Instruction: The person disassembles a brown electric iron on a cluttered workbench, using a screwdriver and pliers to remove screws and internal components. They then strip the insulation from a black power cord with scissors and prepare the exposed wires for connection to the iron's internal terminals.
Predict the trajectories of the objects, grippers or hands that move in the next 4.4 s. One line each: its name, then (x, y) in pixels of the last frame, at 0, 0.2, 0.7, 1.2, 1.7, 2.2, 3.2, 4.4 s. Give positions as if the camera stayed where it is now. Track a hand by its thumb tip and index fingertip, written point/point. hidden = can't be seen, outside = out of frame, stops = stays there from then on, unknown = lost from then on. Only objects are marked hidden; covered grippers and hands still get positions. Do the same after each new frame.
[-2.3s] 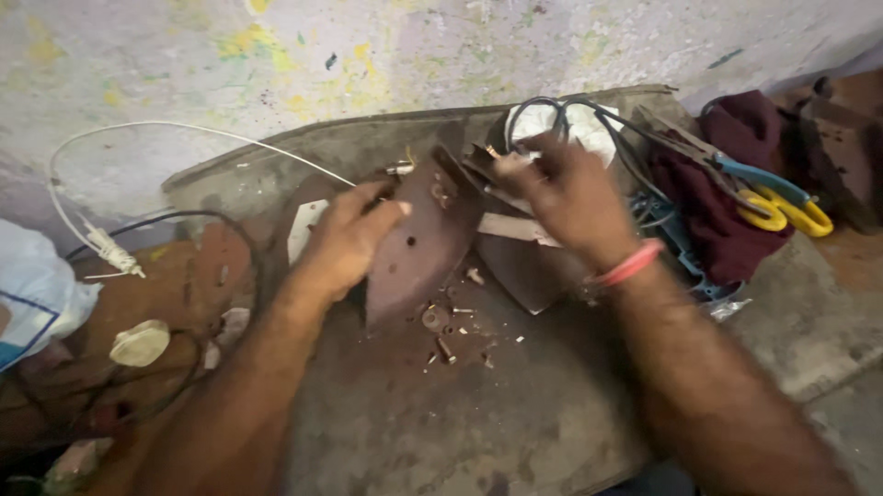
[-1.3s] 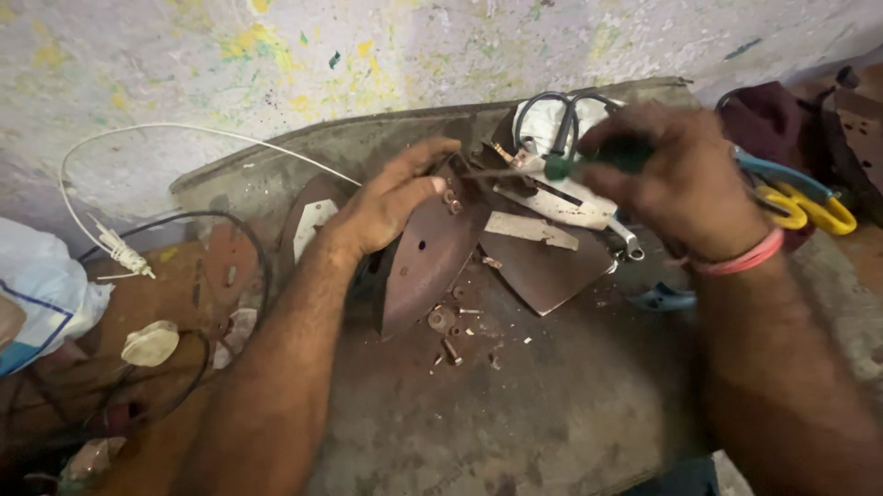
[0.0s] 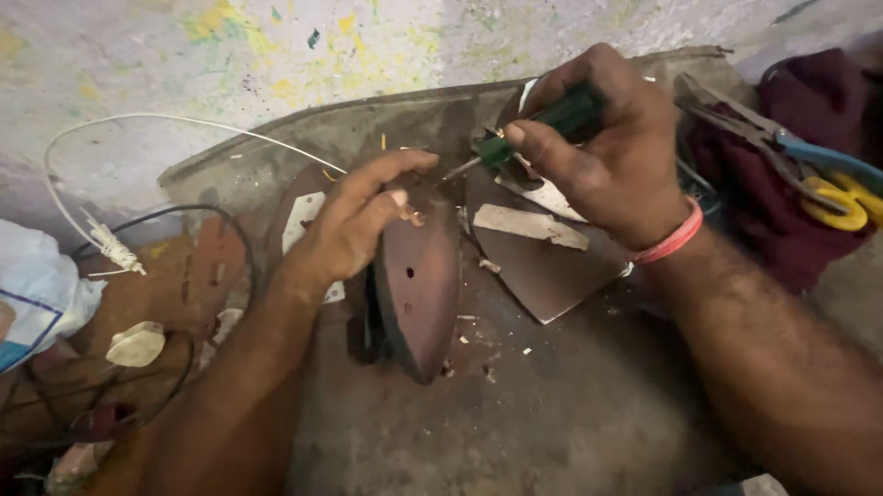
brown electric iron body with black handle: (411, 276) (406, 280) (403, 286) (403, 288) (404, 289) (405, 288) (402, 295) (395, 284)
green-handled screwdriver: (513, 141) (510, 136) (492, 151) (489, 156) (490, 160) (498, 176) (493, 175) (530, 181)
thin yellow wire: hidden hidden hidden hidden hidden (323, 189) (313, 210) hidden
left hand: (398, 199)/(426, 164) (395, 204)/(426, 157) (388, 211)/(424, 178) (394, 210)/(425, 183) (396, 213)/(423, 187) (400, 211)/(411, 204) (401, 215)/(413, 167) (374, 209)/(403, 166)
right hand: (510, 130)/(544, 113) (513, 120)/(541, 103) (500, 143)/(527, 126) (502, 149)/(528, 134) (500, 162)/(514, 129) (501, 204)/(518, 166) (505, 192)/(520, 153) (554, 198)/(543, 182)

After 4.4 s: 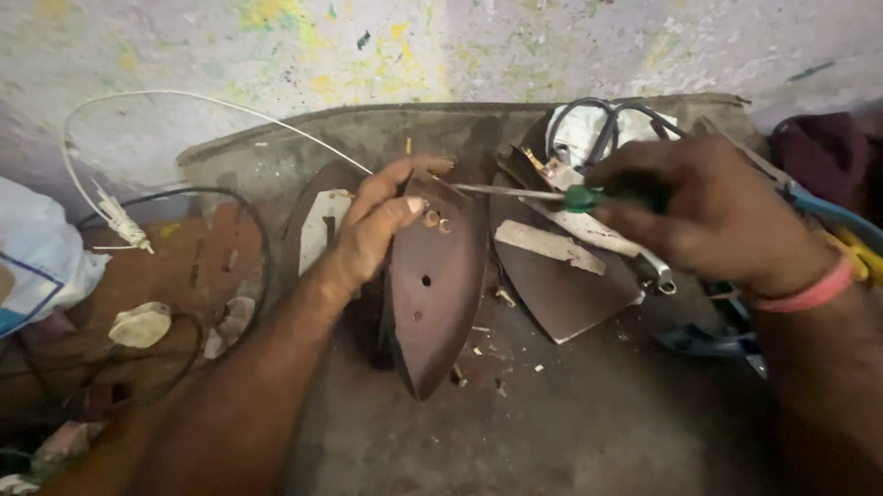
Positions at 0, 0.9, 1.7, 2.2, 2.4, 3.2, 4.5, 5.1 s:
green-handled screwdriver: (577, 198) (571, 170) (559, 177) (552, 190) (546, 193) (534, 201) (778, 123) (833, 228)
thin yellow wire: hidden (365, 185) (364, 187) (366, 206) (360, 206) (362, 205) (359, 207) (356, 212)
left hand: (417, 209)/(448, 170) (432, 209)/(459, 170) (435, 213)/(463, 173) (454, 219)/(474, 181) (451, 219)/(471, 182) (450, 223)/(469, 192) stops
right hand: (601, 218)/(589, 201) (589, 204)/(605, 183) (589, 214)/(593, 185) (587, 217)/(577, 173) (595, 217)/(582, 180) (595, 222)/(577, 186) (775, 163)/(790, 156) (797, 228)/(838, 211)

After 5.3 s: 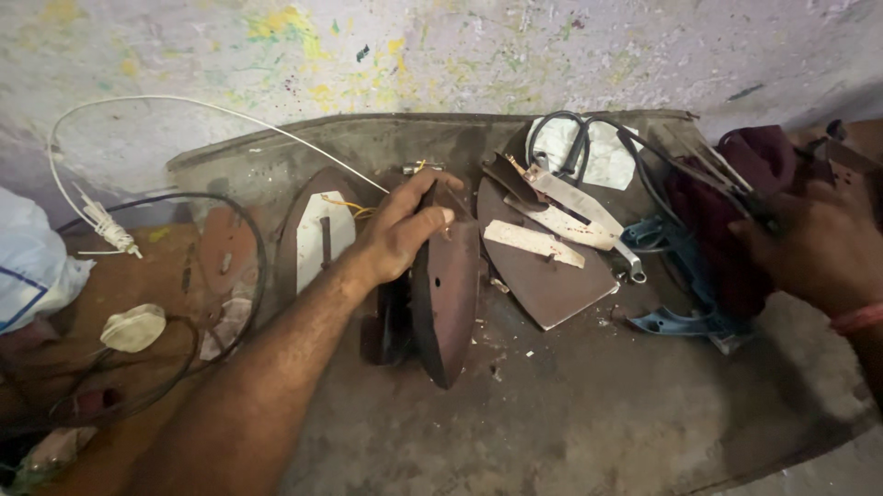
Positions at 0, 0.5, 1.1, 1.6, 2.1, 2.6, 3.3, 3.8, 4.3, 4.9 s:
blue-handled pliers: (752, 209) (816, 117) (619, 182) (538, 192) (530, 198) (530, 201) (534, 205) (529, 210) stops
left hand: (445, 215)/(459, 190) (452, 208)/(444, 166) (444, 207)/(445, 170) (444, 213)/(468, 196) (443, 219)/(461, 211) (444, 223)/(463, 211) (446, 224)/(463, 213) (443, 220)/(464, 188) (438, 218)/(460, 194) (440, 219)/(458, 195)
right hand: (739, 221)/(765, 214) (771, 192)/(787, 178) (605, 230)/(597, 217) (572, 234)/(563, 198) (562, 234)/(563, 208) (559, 236)/(554, 210) (558, 251)/(551, 222) (546, 251)/(545, 212) (549, 259)/(530, 208) (546, 267)/(535, 221)

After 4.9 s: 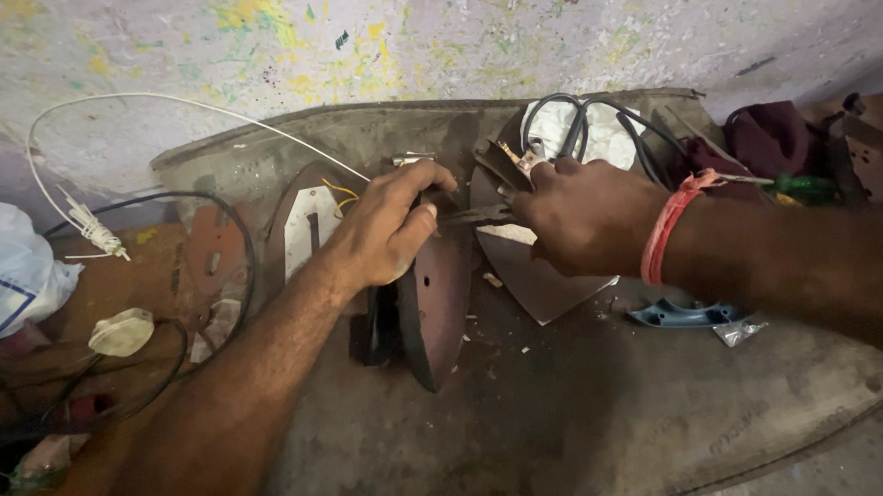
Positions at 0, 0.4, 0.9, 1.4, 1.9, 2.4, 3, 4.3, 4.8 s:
blue-handled pliers: (510, 211) (510, 211) (509, 211) (514, 209) (525, 193) (519, 206) stops
right hand: (541, 259)/(529, 211) (540, 265)/(527, 215) (541, 258)/(554, 228) (539, 264)/(569, 229) (571, 222)/(573, 187) (566, 237)/(548, 193) (555, 233)/(542, 196) (550, 227)/(542, 197) (550, 228)/(528, 194)

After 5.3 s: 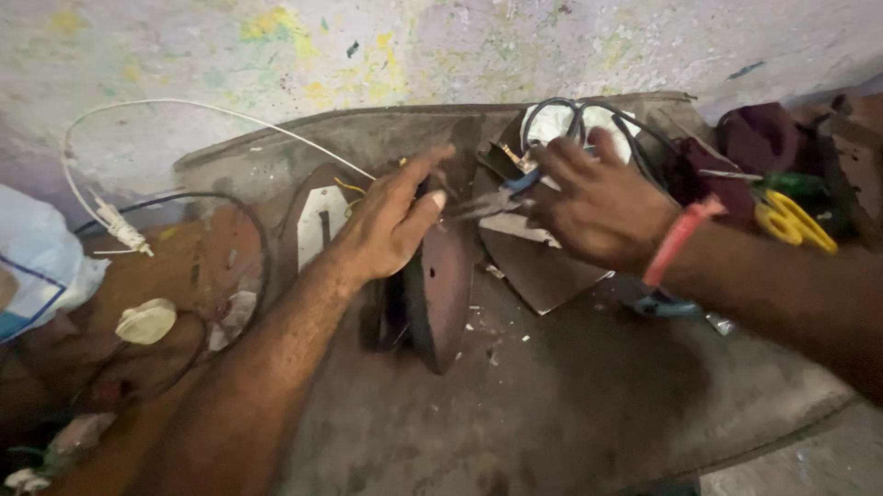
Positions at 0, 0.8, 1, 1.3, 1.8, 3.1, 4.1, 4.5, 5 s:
brown electric iron body with black handle: (426, 276) (429, 271) (431, 274) (429, 251) (429, 202) (389, 180) (397, 173) stops
blue-handled pliers: (516, 194) (684, 177) stops
thin yellow wire: (353, 192) (375, 200) (389, 196) (430, 126) (498, 146) (425, 164) (435, 164) (435, 176) (436, 175)
left hand: (437, 199)/(446, 153) (373, 266)/(368, 255) (382, 246)/(376, 234) (408, 222)/(383, 183) (440, 170)/(447, 128) (424, 192)/(417, 192) (438, 184)/(429, 184) (427, 186)/(421, 183) (423, 187)/(423, 175)
right hand: (550, 226)/(535, 195) (566, 211)/(582, 187) (505, 212)/(494, 166) (523, 223)/(480, 173) (506, 220)/(490, 145) (446, 187)/(447, 140) (438, 191)/(442, 167) (442, 193)/(442, 171) (451, 178)/(443, 154)

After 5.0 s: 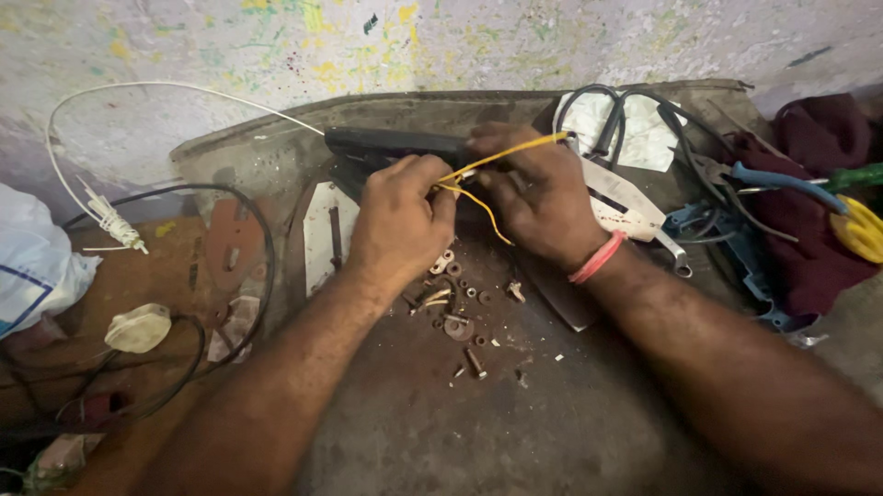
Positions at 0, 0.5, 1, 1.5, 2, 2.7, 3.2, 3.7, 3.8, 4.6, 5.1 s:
thin yellow wire: (462, 174) (471, 172) (487, 172) (499, 174) (466, 148) (469, 160) (510, 153) (534, 171) (525, 172) (482, 168) (482, 168)
black power cord: (246, 198) (246, 198) (246, 198) (246, 198) (246, 198) (246, 198) (246, 198) (246, 198) (228, 210) (102, 190) (255, 111)
left hand: (447, 187)/(448, 174) (451, 187)/(457, 175) (458, 198)/(474, 160) (474, 189)/(477, 164) (461, 204)/(466, 177) (466, 191)/(481, 168) (462, 196)/(478, 168) (266, 122)/(236, 121) (249, 172)/(198, 167) (164, 126)/(135, 93) (328, 140)/(336, 108)
right hand: (479, 178)/(472, 150) (479, 172)/(480, 131) (499, 185)/(483, 124) (476, 248)/(475, 180) (453, 209)/(459, 172) (512, 187)/(512, 181) (521, 207)/(521, 204) (538, 215)/(510, 173) (541, 210)/(509, 166) (571, 171)/(535, 133) (523, 218)/(517, 155)

